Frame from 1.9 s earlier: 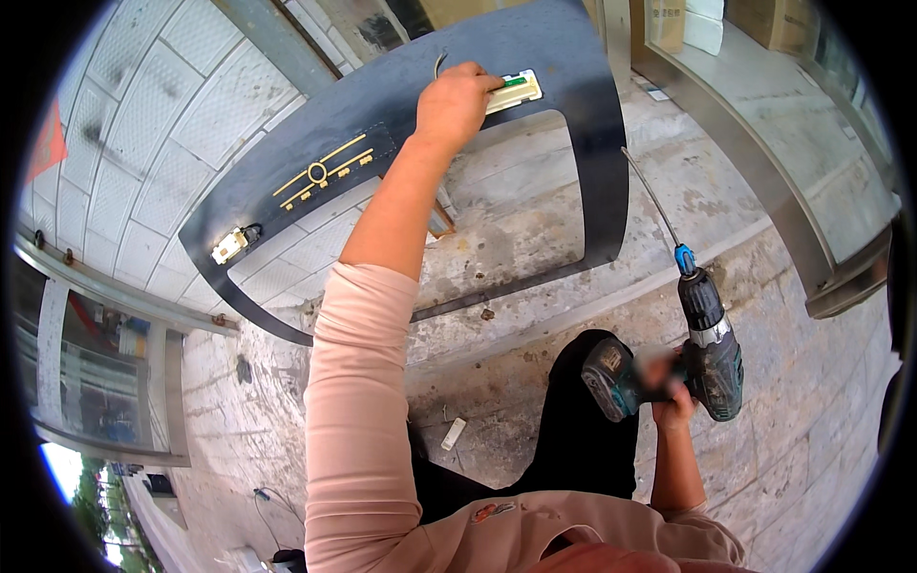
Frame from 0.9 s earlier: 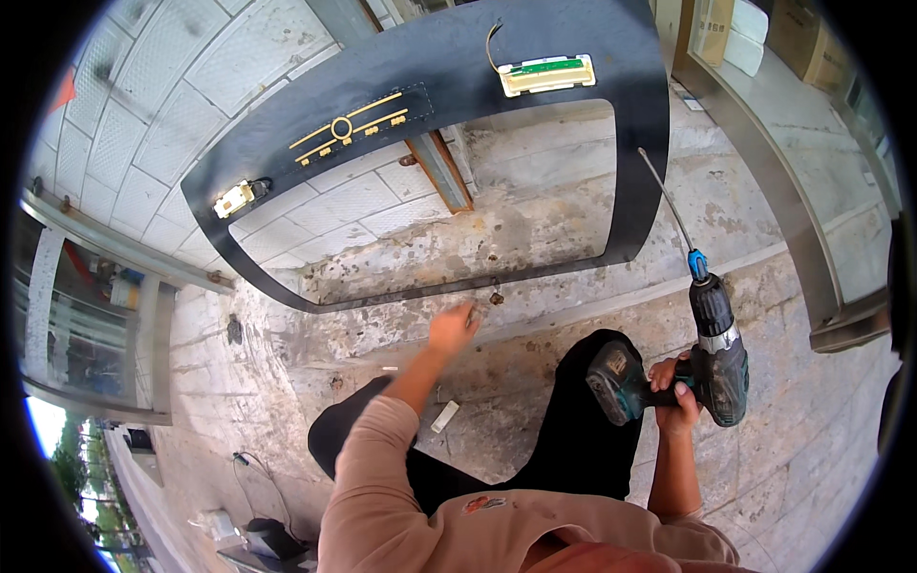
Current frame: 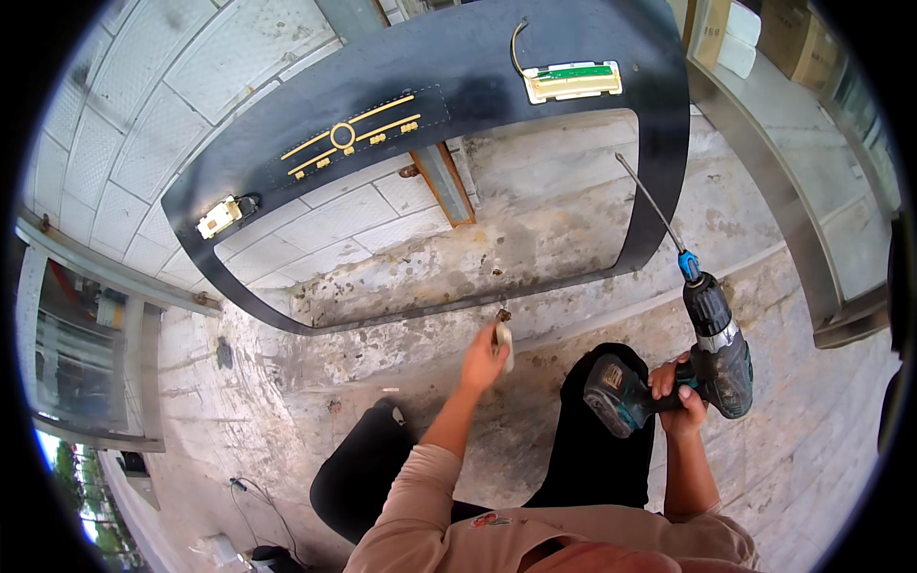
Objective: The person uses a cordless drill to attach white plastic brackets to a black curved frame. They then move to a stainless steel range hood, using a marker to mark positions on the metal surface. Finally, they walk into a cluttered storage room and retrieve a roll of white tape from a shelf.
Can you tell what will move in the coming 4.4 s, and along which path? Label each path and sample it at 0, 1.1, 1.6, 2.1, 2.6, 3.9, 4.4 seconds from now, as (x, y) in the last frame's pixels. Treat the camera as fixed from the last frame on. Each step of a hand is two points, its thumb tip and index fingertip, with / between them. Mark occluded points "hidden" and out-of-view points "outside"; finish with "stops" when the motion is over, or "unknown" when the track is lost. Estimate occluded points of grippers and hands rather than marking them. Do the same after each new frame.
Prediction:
teal and black cordless drill: (718, 354) (792, 393) (797, 398) (796, 406) (796, 413) (802, 421) (801, 419)
white plastic bracket cover: (504, 345) (853, 282) hidden (851, 266) (790, 228) (791, 147) (673, 137)
green circuit board with wire: (576, 72) (576, 72) (576, 72) (576, 72) (576, 72) (602, 28) (574, 56)
left hand: (506, 344)/(496, 324) (553, 91)/(569, 71) (570, 134)/(568, 82) (494, 129)/(485, 81) (458, 157)/(445, 115) (612, 48)/(605, 25) (564, 56)/(551, 44)
right hand: (685, 391)/(679, 357) (762, 422)/(761, 387) (762, 425)/(763, 387) unknown

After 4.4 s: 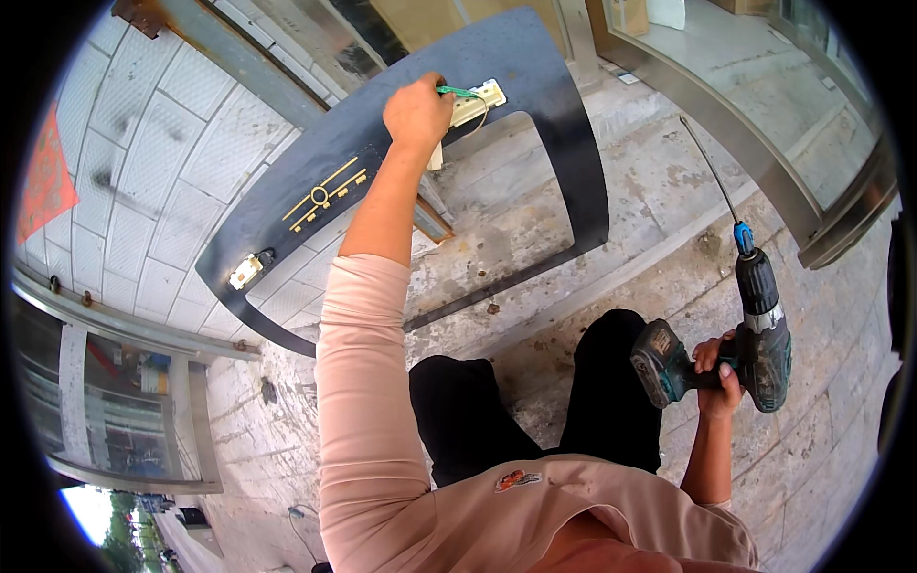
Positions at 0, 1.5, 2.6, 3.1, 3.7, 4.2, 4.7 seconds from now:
teal and black cordless drill: (762, 341) (764, 337) (749, 332) (747, 338) (743, 338) (738, 337) (733, 328)
white plastic bracket cover: (436, 155) (455, 191) (462, 96) (471, 104) (471, 105) stops
left hand: (451, 94)/(442, 87) (470, 126)/(452, 103) (458, 109)/(445, 102) (458, 123)/(456, 107) stops
right hand: (725, 369)/(726, 334) (726, 366)/(726, 330) (714, 360)/(715, 328) (713, 365)/(713, 333) (709, 364)/(709, 334) (706, 362)/(705, 331) (703, 353)/(700, 324)

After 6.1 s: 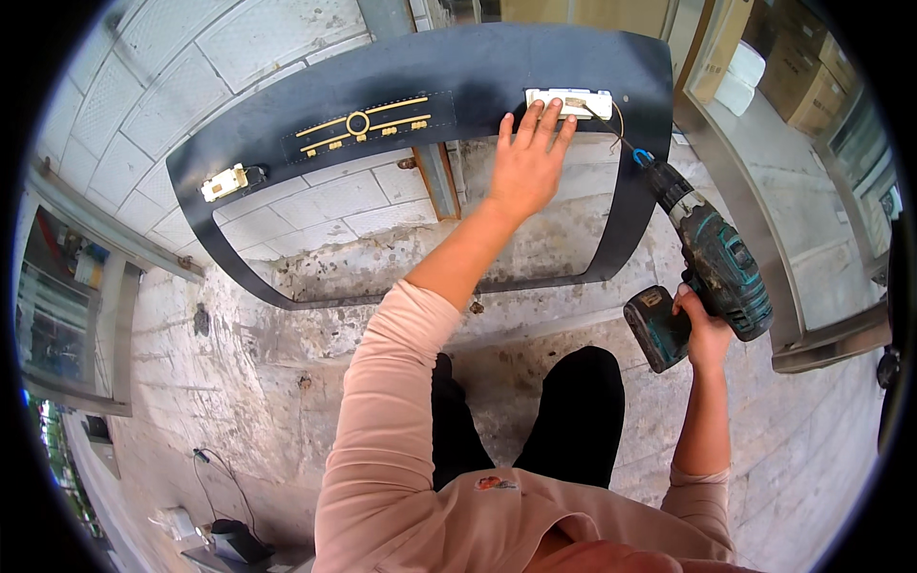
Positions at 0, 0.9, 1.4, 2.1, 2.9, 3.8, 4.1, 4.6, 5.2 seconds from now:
teal and black cordless drill: (711, 258) (721, 262) (752, 286) (717, 325) (746, 302) (716, 326) (744, 307) (716, 252) (728, 265)
left hand: (553, 153)/(564, 119) (540, 118)/(539, 93) (316, 237)/(305, 224) (337, 392)/(333, 389) (300, 378)/(297, 371) (360, 272)/(361, 267) (393, 267)/(394, 258) (567, 138)/(576, 136) (549, 81)/(551, 78)
right hand: (681, 289)/(686, 289) (687, 292)/(692, 282) (719, 291)/(718, 268) (763, 291)/(756, 293) (776, 286)/(761, 279) (771, 290)/(763, 284) (757, 302)/(748, 294) (684, 280)/(687, 277) (694, 289)/(700, 268)

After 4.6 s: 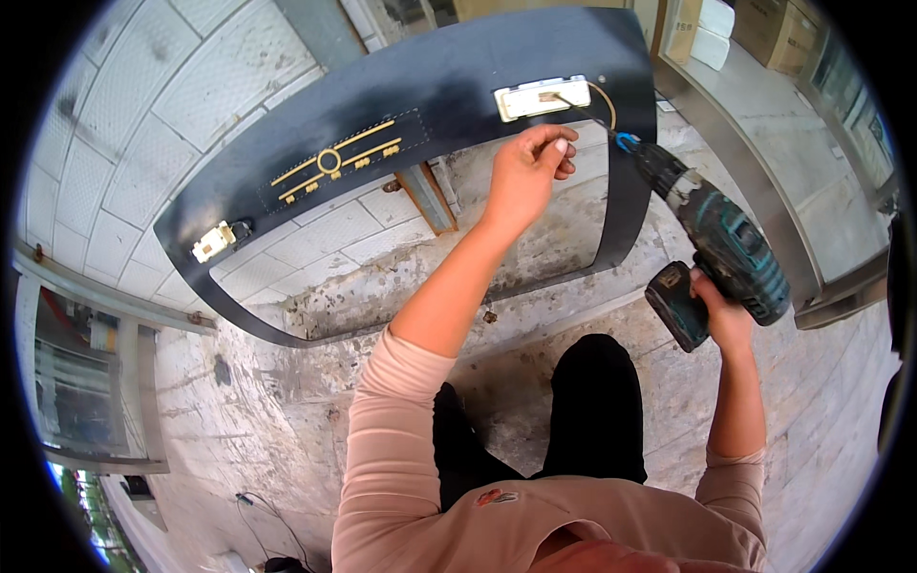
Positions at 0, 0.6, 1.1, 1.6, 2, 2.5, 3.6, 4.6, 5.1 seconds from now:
teal and black cordless drill: (724, 242) (737, 254) (728, 247) (727, 245) (728, 249) (758, 233) (762, 183) (762, 186) (719, 306)
left hand: (562, 145)/(570, 141) (536, 85)/(537, 81) (532, 87)/(537, 78) (533, 89)/(538, 81) (523, 81)/(537, 80) (534, 83)/(544, 84) (537, 82)/(545, 84) (533, 80)/(541, 77) unknown
right hand: (694, 274)/(696, 270) (705, 283)/(709, 260) (694, 278)/(698, 253) (693, 277)/(699, 252) (700, 277)/(699, 250) (734, 269)/(739, 263) (760, 230)/(764, 204) (753, 233)/(758, 212) (713, 320)/(690, 284)

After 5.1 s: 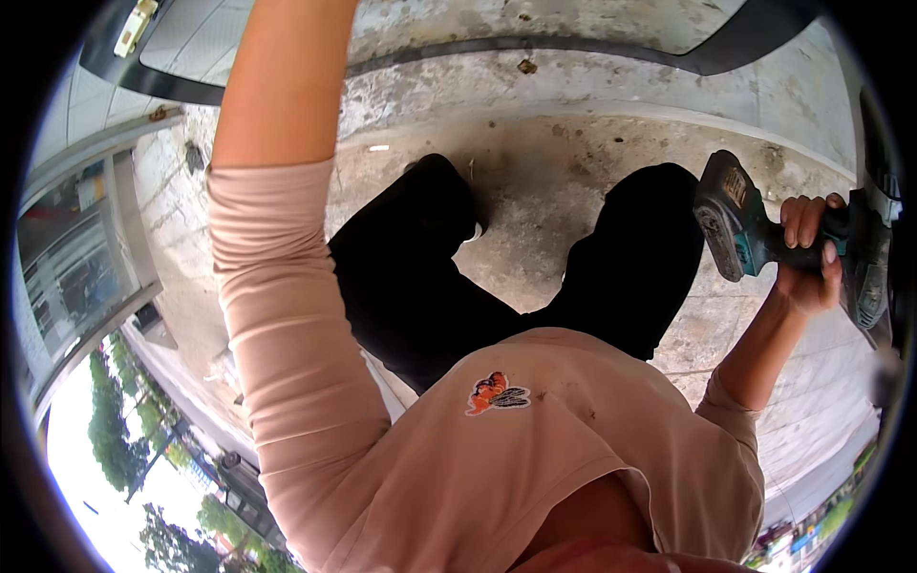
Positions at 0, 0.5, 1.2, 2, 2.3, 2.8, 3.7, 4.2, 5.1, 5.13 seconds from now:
teal and black cordless drill: (845, 251) (720, 132) (586, 83) (529, 95) (528, 91) (589, 108) (583, 145) (585, 145) (577, 161) (577, 163)
right hand: (832, 257)/(827, 192) (696, 185)/(674, 140) (584, 142)/(566, 106) (540, 146)/(524, 117) (537, 148)/(526, 118) (573, 149)/(571, 131) (571, 173)/(573, 170) (573, 172)/(573, 167) (564, 188)/(565, 185) (562, 190)/(562, 184)

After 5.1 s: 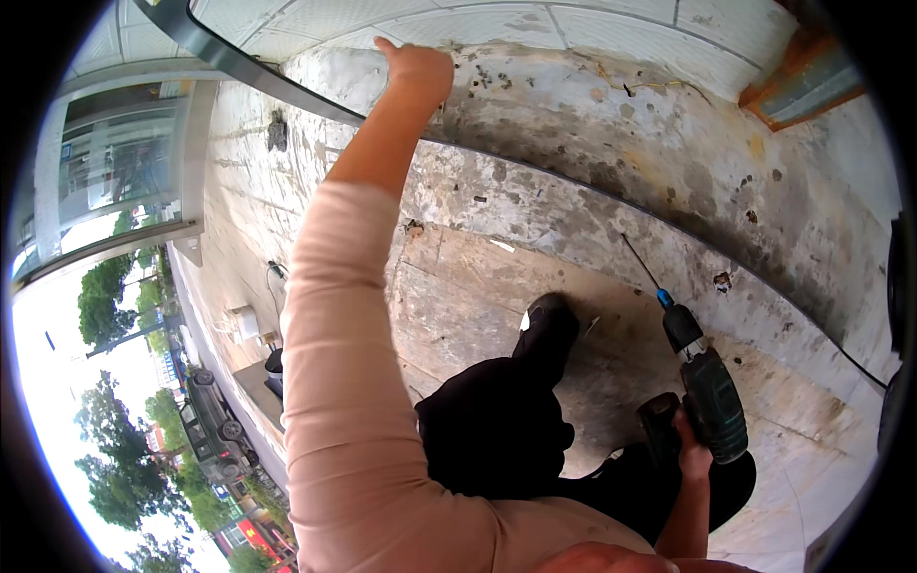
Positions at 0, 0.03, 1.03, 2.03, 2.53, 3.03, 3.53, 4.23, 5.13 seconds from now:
teal and black cordless drill: (708, 394) (707, 397) (695, 420) (734, 450) (754, 551) outside outside hidden hidden
small metal screw: hidden hidden hidden (595, 204) (738, 393) hidden hidden hidden hidden
left hand: (435, 89)/(434, 82) (428, 93)/(427, 86) (411, 91)/(408, 84) (591, 185)/(585, 177) (728, 384)/(736, 371) unknown
right hand: (681, 416)/(684, 412) (679, 417)/(682, 410) (663, 442)/(677, 421) (689, 472)/(705, 447) (712, 572)/(722, 545) outside outside unknown

